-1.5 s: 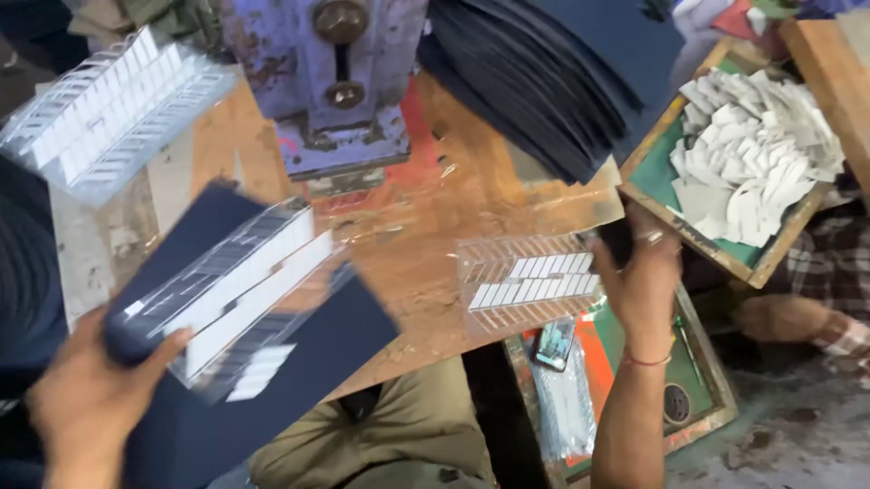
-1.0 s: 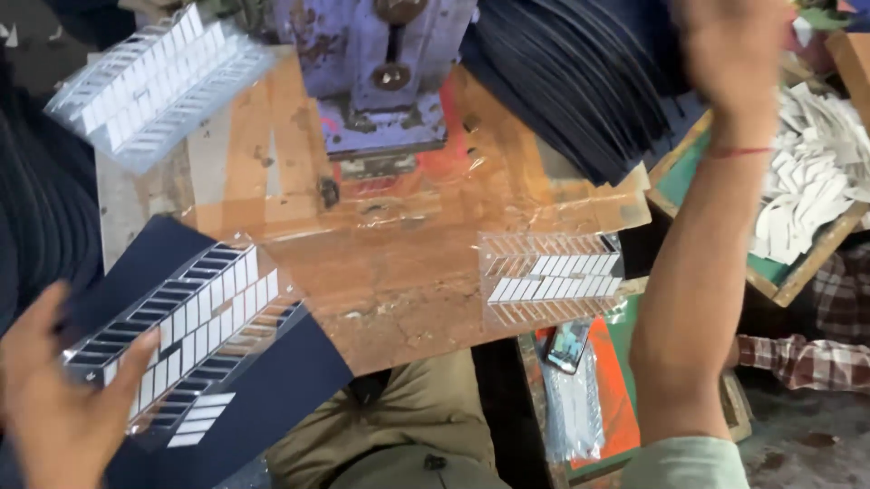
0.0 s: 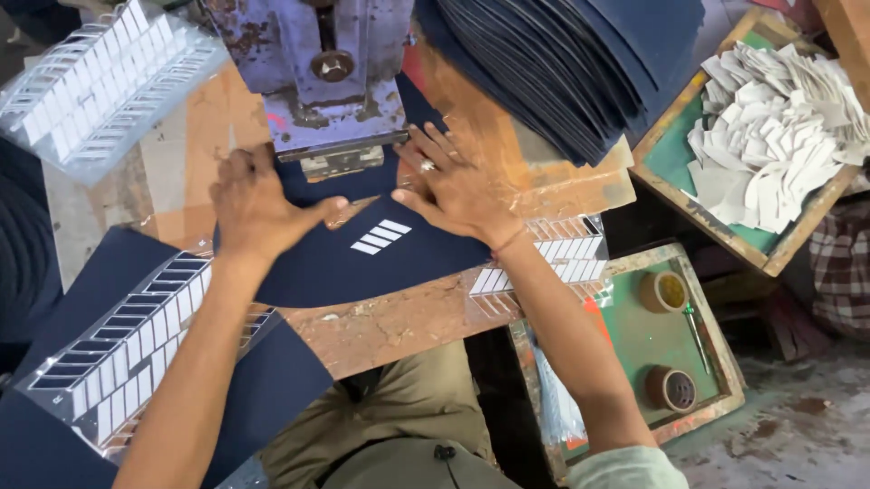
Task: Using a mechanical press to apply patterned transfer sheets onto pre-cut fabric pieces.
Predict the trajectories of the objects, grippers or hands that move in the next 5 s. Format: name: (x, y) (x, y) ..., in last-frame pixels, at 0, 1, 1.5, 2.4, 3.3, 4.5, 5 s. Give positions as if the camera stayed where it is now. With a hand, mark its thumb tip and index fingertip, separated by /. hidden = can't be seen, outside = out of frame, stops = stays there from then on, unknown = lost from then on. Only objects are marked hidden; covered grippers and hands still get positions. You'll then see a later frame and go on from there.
navy fabric shoe upper with white stripes: (150, 380) (150, 380) (150, 380) (150, 380) (180, 362) (209, 340) (228, 319)
clear transfer sheet with white stripes: (143, 356) (143, 356) (143, 356) (143, 356) (178, 336) (215, 333) (230, 304)
clear transfer sheet with white stripes: (537, 268) (342, 252) (349, 192) (338, 191) (346, 172) stops
black smartphone: hidden hidden hidden hidden (565, 306) (584, 352) (572, 364)
left hand: (340, 204)/(259, 143) (336, 267)/(323, 208) (328, 257)/(288, 205) (317, 265)/(284, 213) (123, 374)/(94, 360) (119, 350)/(107, 339) unknown
right hand: (397, 196)/(400, 146) (420, 253)/(414, 241) (409, 173)/(413, 152) (415, 174)/(423, 146) (541, 304)/(577, 304) (580, 361)/(604, 356) (638, 321)/(636, 322)

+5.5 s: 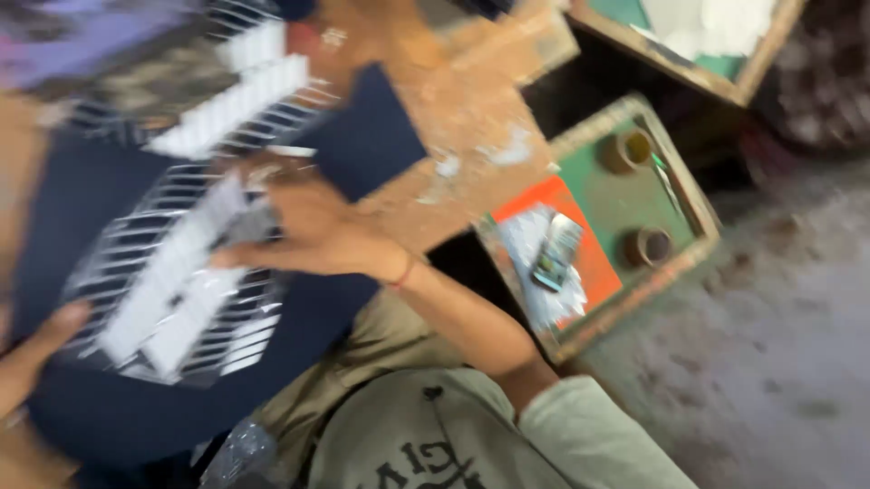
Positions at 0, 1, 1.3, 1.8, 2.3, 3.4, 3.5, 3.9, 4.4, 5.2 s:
navy fabric shoe upper with white stripes: (183, 299) (220, 347) outside hidden hidden hidden hidden hidden hidden hidden
navy fabric shoe upper with white stripes: (258, 122) (258, 122) (258, 122) (258, 122) (205, 250) (80, 413) stops
navy fabric shoe upper with white stripes: hidden hidden hidden hidden hidden (268, 185) (248, 168) (263, 178) (252, 186) (252, 186)
clear transfer sheet with white stripes: (177, 272) (431, 197) (430, 142) (469, 171) (487, 158) (487, 158) (487, 158) (487, 158) (580, 164) (251, 142)
clear transfer sheet with white stripes: (217, 98) (217, 98) (217, 98) (217, 98) (170, 241) (34, 425) stops
left hand: (59, 315)/(68, 314) (181, 347)/(131, 297) outside (181, 181)/(34, 111) (155, 240)/(59, 210) (252, 169)/(138, 118) (229, 148)/(126, 95) (248, 162)/(139, 112) (253, 221)/(197, 168) (243, 223)/(178, 181)
right hand: (224, 272)/(233, 233) (492, 166)/(497, 158) (489, 132)/(500, 117) (524, 138)/(539, 140) unknown

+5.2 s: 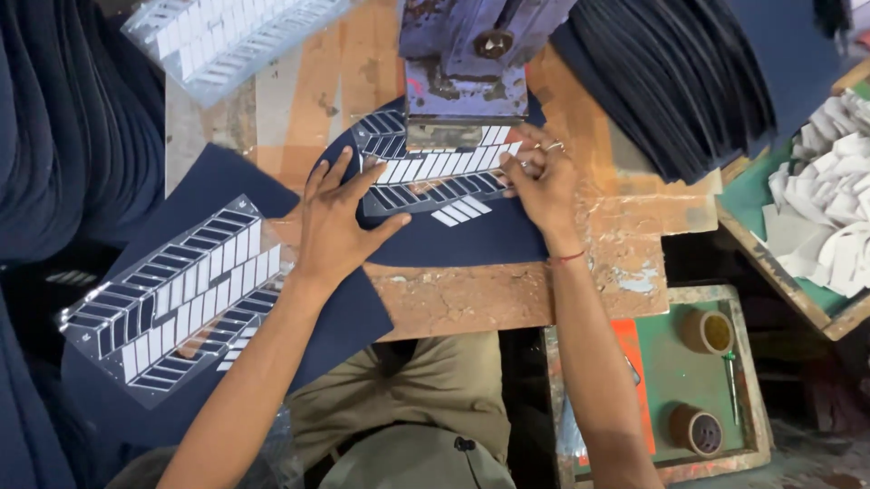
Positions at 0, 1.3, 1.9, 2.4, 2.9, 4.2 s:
navy fabric shoe upper with white stripes: (217, 306) (209, 335) (391, 286) (364, 299) outside hidden
navy fabric shoe upper with white stripes: (435, 193) (435, 193) (435, 193) (435, 193) (435, 193) (257, 294)
clear transfer sheet with white stripes: (438, 163) (439, 164) (439, 164) (439, 164) (439, 164) (215, 273)
clear transfer sheet with white stripes: (183, 299) (178, 333) (332, 349) (562, 212) hidden (634, 257)
left hand: (406, 219)/(381, 166) (160, 321)/(109, 302) (367, 203)/(371, 210) (322, 290)/(310, 233) outside (279, 257)/(227, 175)
right hand: (504, 157)/(518, 130) (520, 273)/(540, 234) (402, 392)/(392, 379) (633, 240)/(635, 242) unknown

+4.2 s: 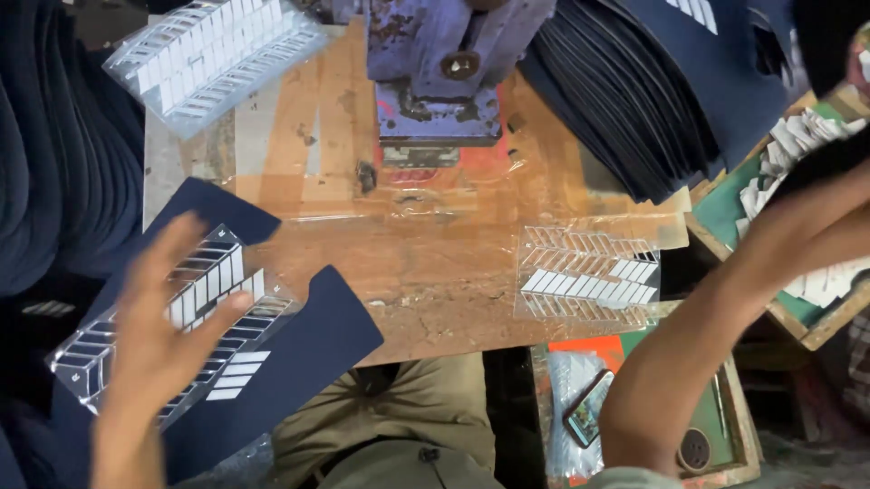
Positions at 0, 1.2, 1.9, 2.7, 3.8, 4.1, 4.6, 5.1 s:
navy fabric shoe upper with white stripes: (217, 333) (195, 335) (195, 335) (195, 335) (195, 335) (195, 335) (195, 335) (184, 358)
clear transfer sheet with white stripes: (174, 315) (156, 336) (156, 336) (156, 336) (156, 336) (156, 336) (156, 336) (153, 349)
clear transfer sheet with white stripes: (589, 274) (589, 274) (386, 244) (362, 188) (356, 193) (360, 189) (376, 199) (341, 190)
left hand: (238, 295)/(185, 219) (404, 204)/(363, 145) (382, 251)/(364, 194) (388, 273)/(364, 192) (378, 258)/(350, 193) (386, 253)/(357, 188) (391, 262)/(365, 197) (136, 332)/(58, 313)
right hand: (831, 148)/(820, 119) (518, 236)/(536, 214) (478, 238)/(473, 219) (430, 183)/(438, 163) (550, 257)/(549, 256) (625, 401)/(631, 397) (639, 410)/(634, 412) (487, 312)/(492, 304)

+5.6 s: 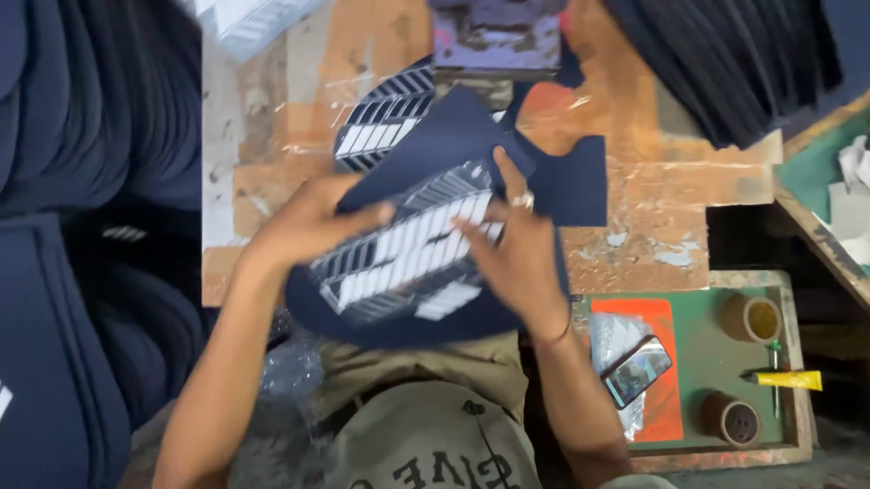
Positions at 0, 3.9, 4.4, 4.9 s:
clear transfer sheet with white stripes: (408, 251) (621, 223) stops
right hand: (454, 224)/(480, 176) (657, 339)/(668, 334) (642, 366)/(631, 366) (520, 408)/(551, 287)

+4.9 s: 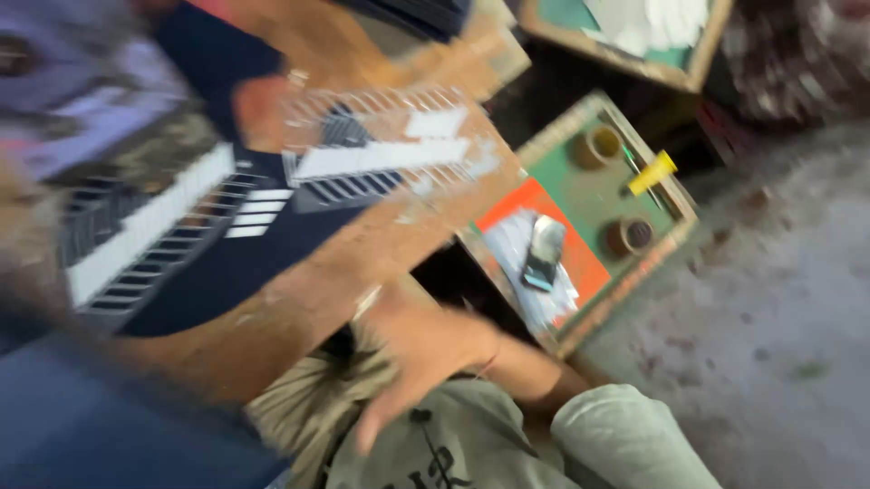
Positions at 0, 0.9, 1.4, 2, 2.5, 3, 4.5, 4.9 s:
bundle of printed navy fabric uppers: hidden (82, 359) (192, 313) outside outside outside outside outside
right hand: (369, 417)/(321, 290) (230, 394)/(202, 301) (332, 327)/(336, 269) outside (118, 416)/(102, 382) outside outside outside

